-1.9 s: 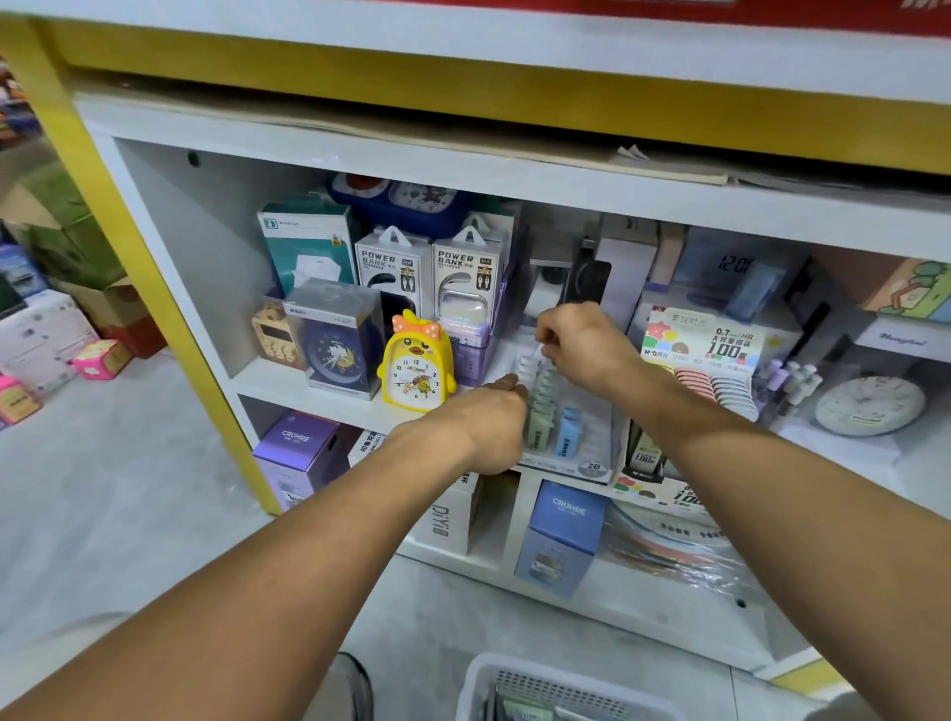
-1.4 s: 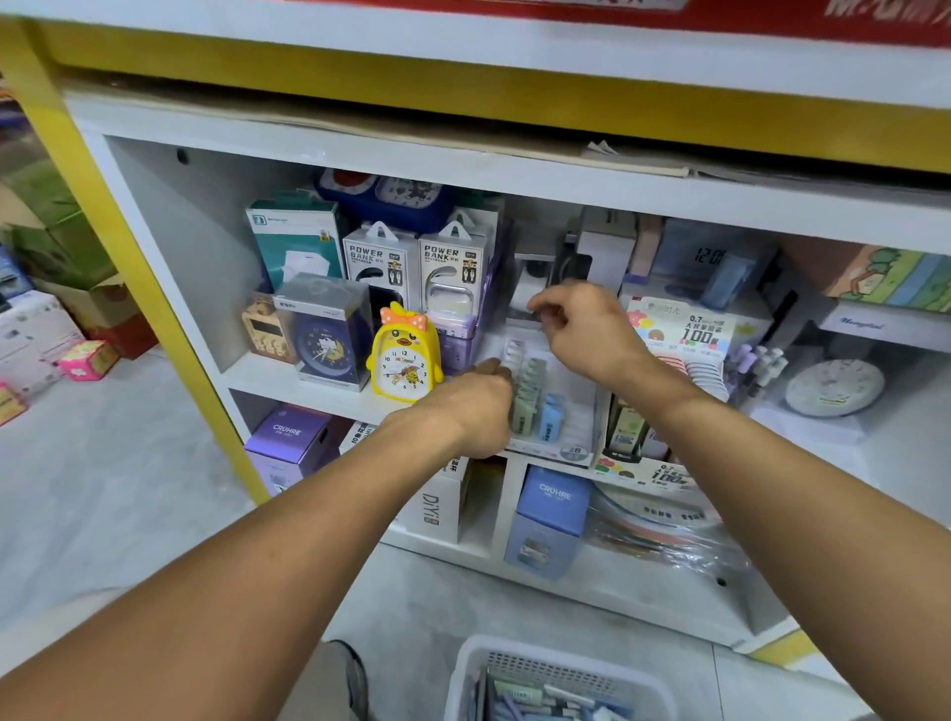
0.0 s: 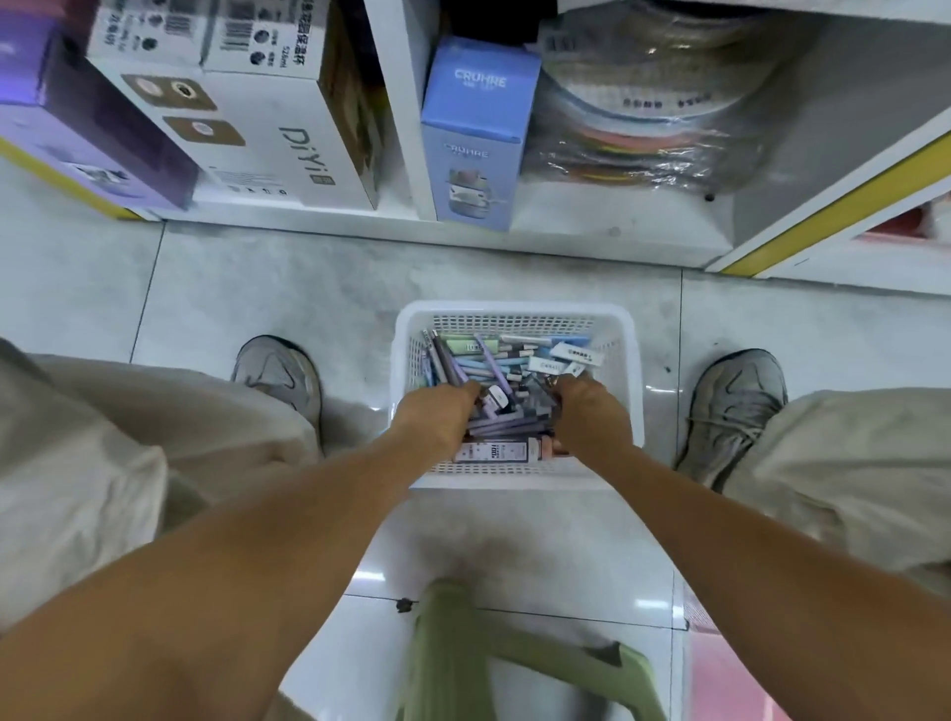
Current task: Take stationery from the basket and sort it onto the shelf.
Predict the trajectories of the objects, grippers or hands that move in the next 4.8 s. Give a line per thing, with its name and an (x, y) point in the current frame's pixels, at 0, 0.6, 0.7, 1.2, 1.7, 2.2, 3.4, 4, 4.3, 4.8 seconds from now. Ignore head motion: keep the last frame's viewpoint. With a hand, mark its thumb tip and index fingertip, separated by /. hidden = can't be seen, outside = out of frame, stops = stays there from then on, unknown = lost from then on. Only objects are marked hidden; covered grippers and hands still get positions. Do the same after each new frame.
bunch of pens and lead cases: hidden hidden hidden hidden hidden hidden (582, 420) outside outside outside
purple mechanical pencil: hidden hidden hidden hidden hidden hidden (600, 287) outside outside outside
left hand: (443, 429)/(467, 393) (495, 456)/(497, 391) (492, 452)/(501, 390) (505, 430)/(519, 397) (495, 444)/(515, 402) (486, 429)/(512, 400) (530, 456)/(585, 409) (726, 31)/outside unknown
right hand: (562, 399)/(564, 390) (575, 411)/(567, 402) (580, 421)/(572, 411) (570, 412)/(565, 399) (549, 417)/(562, 405) (576, 393)/(563, 382) (600, 290)/(599, 263) outside unknown

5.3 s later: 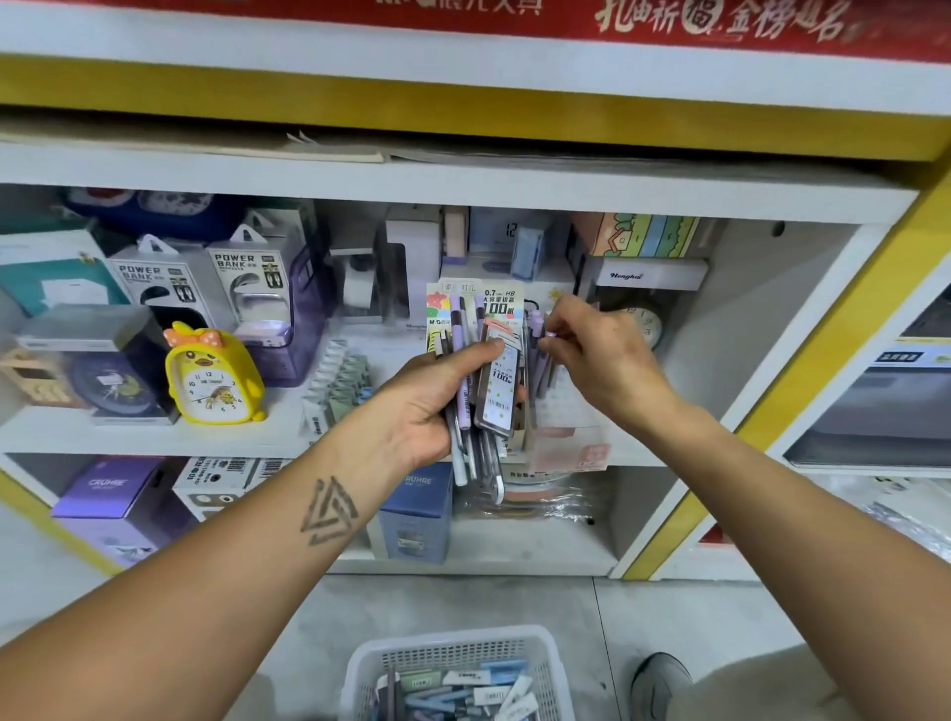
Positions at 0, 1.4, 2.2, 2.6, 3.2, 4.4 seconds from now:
bunch of pens and lead cases: (475, 395) (404, 360) (440, 374) (450, 381) (436, 382) (438, 410)
lavender pencil lead case: (499, 384) (505, 383) (507, 407) stops
pink pencil lead case: hidden (430, 330) (462, 341) (475, 358) (522, 349) hidden
gray mechanical pencil: hidden hidden (568, 330) (545, 361) hidden hidden
purple mechanical pencil: hidden hidden hidden hidden (459, 341) (477, 380)
left hand: (510, 356)/(511, 364) (445, 328)/(446, 324) (478, 339)/(475, 334) (492, 358)/(490, 349) (480, 342)/(480, 352) (495, 382)/(496, 386)
right hand: (546, 334)/(552, 332) (519, 341)/(520, 332) (595, 296)/(573, 285) (558, 340)/(538, 325) (538, 320)/(536, 311) (502, 313)/(500, 304)

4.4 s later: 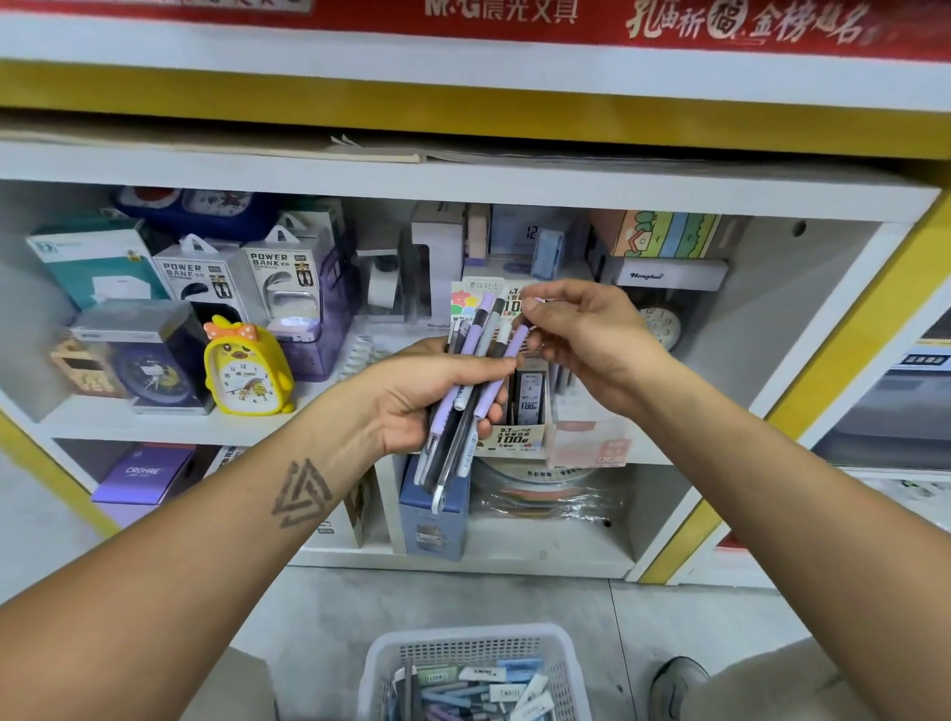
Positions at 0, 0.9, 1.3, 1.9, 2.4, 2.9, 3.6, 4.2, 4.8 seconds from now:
bunch of pens and lead cases: (464, 398) (474, 391) (477, 395) (475, 395) (502, 405) (507, 406) (517, 412) (500, 402) (494, 393)
purple mechanical pencil: (501, 372) (567, 359) (559, 361) hidden hidden hidden hidden hidden hidden
gray mechanical pencil: hidden hidden hidden (514, 357) (609, 346) (593, 354) hidden hidden hidden
gray mechanical pencil: hidden hidden hidden hidden hidden hidden (540, 379) (593, 355) (584, 363)
purple mechanical pencil: (459, 369) (467, 364) (470, 367) (469, 365) (500, 374) (505, 375) (524, 377) (501, 368) (484, 353)
left hand: (520, 372)/(520, 377) (523, 359)/(522, 365) (530, 360)/(531, 365) (531, 367)/(531, 375) (556, 371)/(550, 375) (564, 375)/(559, 375) (577, 382)/(584, 387) (548, 372)/(541, 373) (530, 347)/(525, 344)
right hand: (525, 308)/(523, 300) (566, 340)/(572, 340) (546, 321)/(541, 318) (526, 329)/(523, 336) (636, 296)/(639, 292) (605, 329)/(608, 324) (569, 313)/(565, 332) (605, 321)/(610, 315) (596, 340)/(596, 347)

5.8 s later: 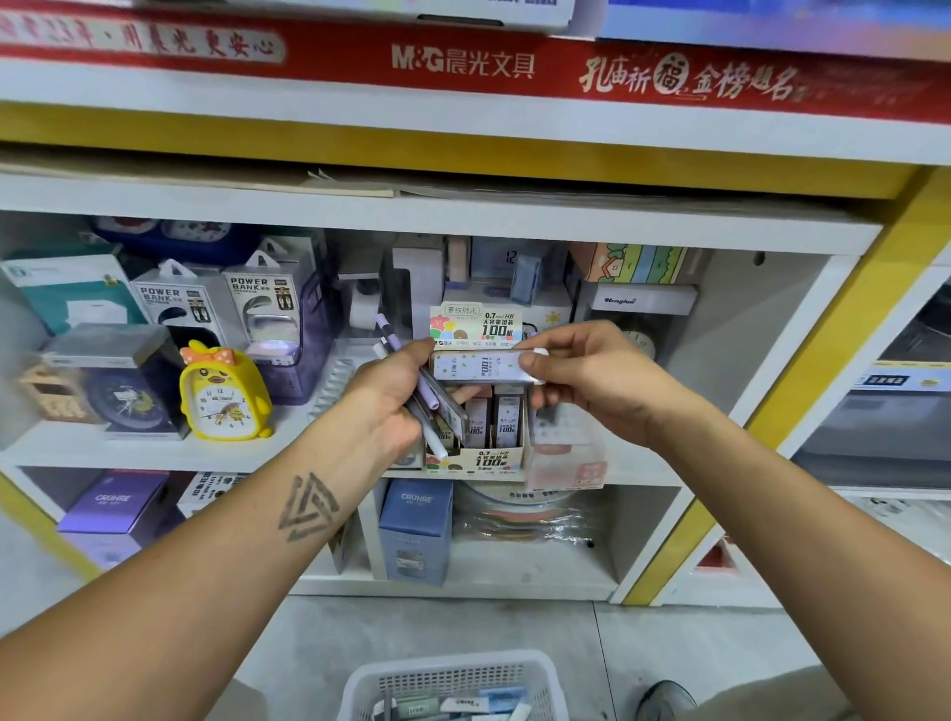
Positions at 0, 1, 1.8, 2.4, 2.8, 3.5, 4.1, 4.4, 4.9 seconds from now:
bunch of pens and lead cases: (419, 389) (449, 419) (454, 429) (456, 426) (455, 417) (433, 414) (477, 409) (466, 400) (417, 382)
purple mechanical pencil: (409, 364) (458, 401) (557, 375) (549, 391) hidden hidden hidden hidden hidden
white-capped pencil lead case: (487, 366) hidden (466, 444) (468, 443) (473, 426) (531, 378) (580, 397) (575, 391) (515, 390)
white-capped pencil lead case: hidden hidden hidden hidden hidden hidden (483, 402) (474, 391) (423, 371)
light gray mechanical pencil: hidden hidden (435, 439) (438, 439) (436, 420) (425, 422) (462, 431) (448, 410) (402, 395)
left hand: (441, 344)/(454, 351) (498, 385)/(498, 393) (494, 379)/(496, 388) (489, 379)/(494, 384) (481, 357)/(486, 374) (464, 339)/(468, 368) (487, 365)/(510, 386) (472, 366)/(488, 368) (420, 351)/(437, 340)
right hand: (522, 366)/(514, 361) (506, 354)/(500, 347) (567, 344)/(569, 331) (560, 363)/(563, 362) (488, 380)/(510, 375) (533, 371)/(532, 322) (576, 364)/(583, 360) (577, 354)/(587, 348) (517, 358)/(523, 350)

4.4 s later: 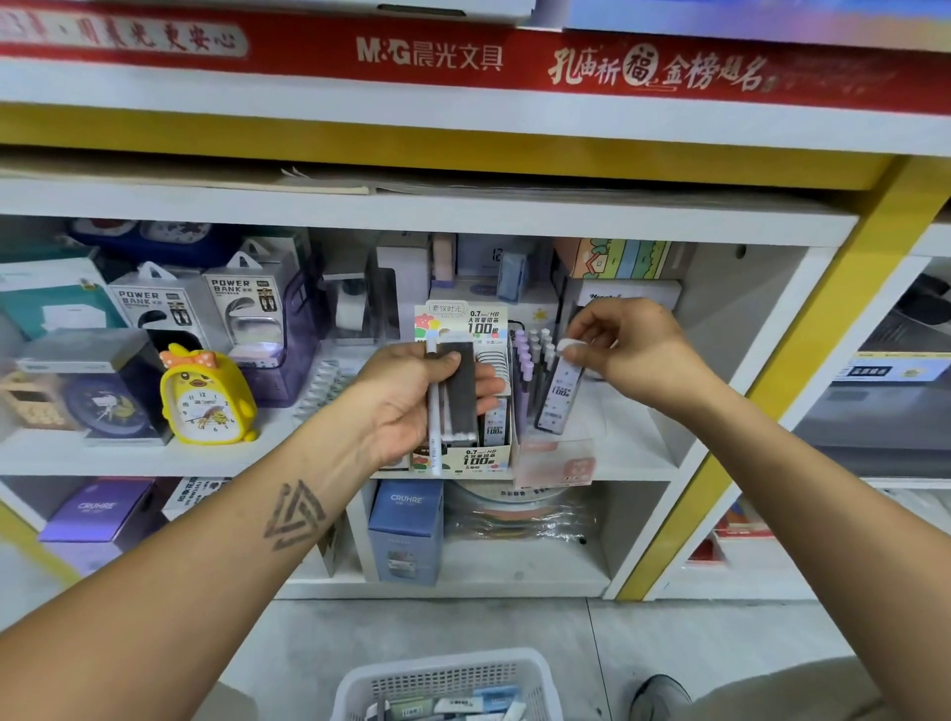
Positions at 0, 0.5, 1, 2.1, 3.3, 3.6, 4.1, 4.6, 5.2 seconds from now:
bunch of pens and lead cases: (452, 398) (402, 381) hidden hidden hidden hidden hidden hidden hidden
white-capped pencil lead case: (560, 388) (500, 388) (494, 420) hidden hidden hidden hidden hidden hidden
white-capped pencil lead case: (459, 389) (410, 370) (465, 397) (501, 411) hidden hidden hidden hidden (492, 427)
light gray mechanical pencil: (434, 409) (387, 395) (428, 416) (441, 398) (581, 370) (567, 382) (550, 389) (551, 399) hidden
left hand: (457, 364)/(474, 366) (404, 350)/(421, 338) (463, 373)/(476, 366) (445, 356)/(467, 345) (551, 453)/(536, 414) (531, 442)/(531, 436) (537, 443)/(533, 438) (537, 446)/(533, 441) (391, 618)/(414, 612)
right hand: (563, 351)/(572, 344) (502, 355)/(508, 348) (495, 356)/(480, 338) (507, 383)/(504, 378) (593, 335)/(588, 321) (578, 348)/(579, 336) (559, 362)/(562, 354) (559, 375)/(558, 375) (471, 611)/(448, 627)

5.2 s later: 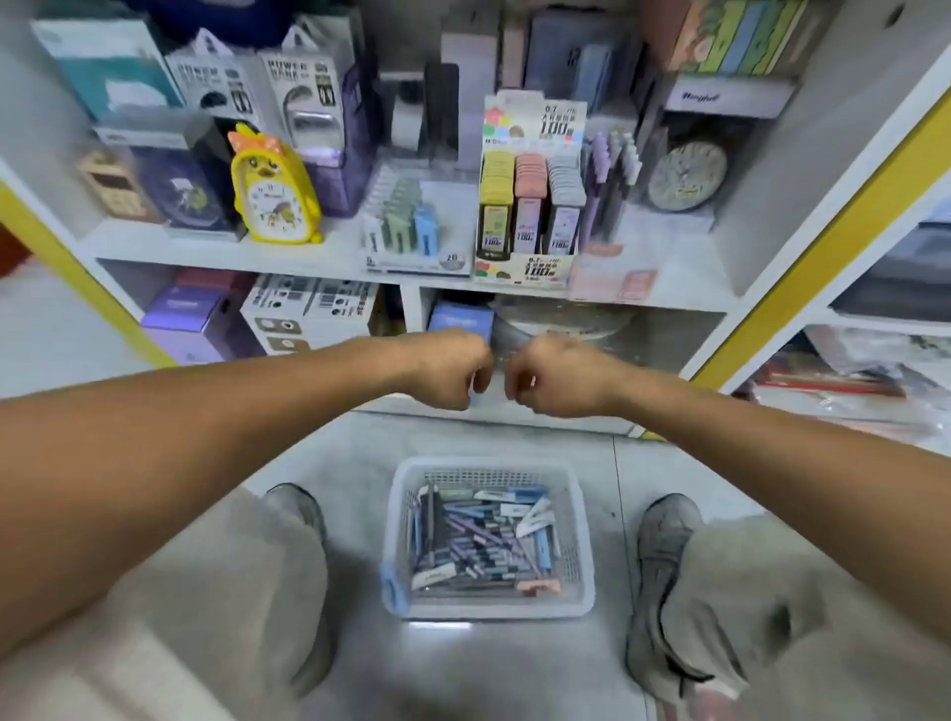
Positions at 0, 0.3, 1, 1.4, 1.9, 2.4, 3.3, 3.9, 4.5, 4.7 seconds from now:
bunch of pastel pens: hidden hidden hidden hidden (493, 537) (481, 513) (511, 278) (523, 199) (533, 181) (531, 182)
pale mechanical pencil: hidden hidden hidden hidden hidden hidden hidden (616, 178) (636, 180) (634, 183)
left hand: (458, 387)/(476, 389) (448, 513)/(447, 501) (460, 548)/(455, 484) (473, 569)/(473, 512) (470, 545)/(479, 522) (487, 529)/(487, 518) (563, 291)/(563, 286) (572, 181)/(567, 192) (578, 168)/(573, 178) (576, 169)/(571, 180)
right hand: (529, 387)/(507, 399) (516, 516)/(504, 505) (519, 544)/(516, 515) (515, 550)/(514, 524) (526, 539)/(520, 513) (544, 521)/(535, 504) (583, 229)/(574, 230) (672, 125)/(661, 105) (651, 139)/(659, 129) (645, 150)/(649, 143)

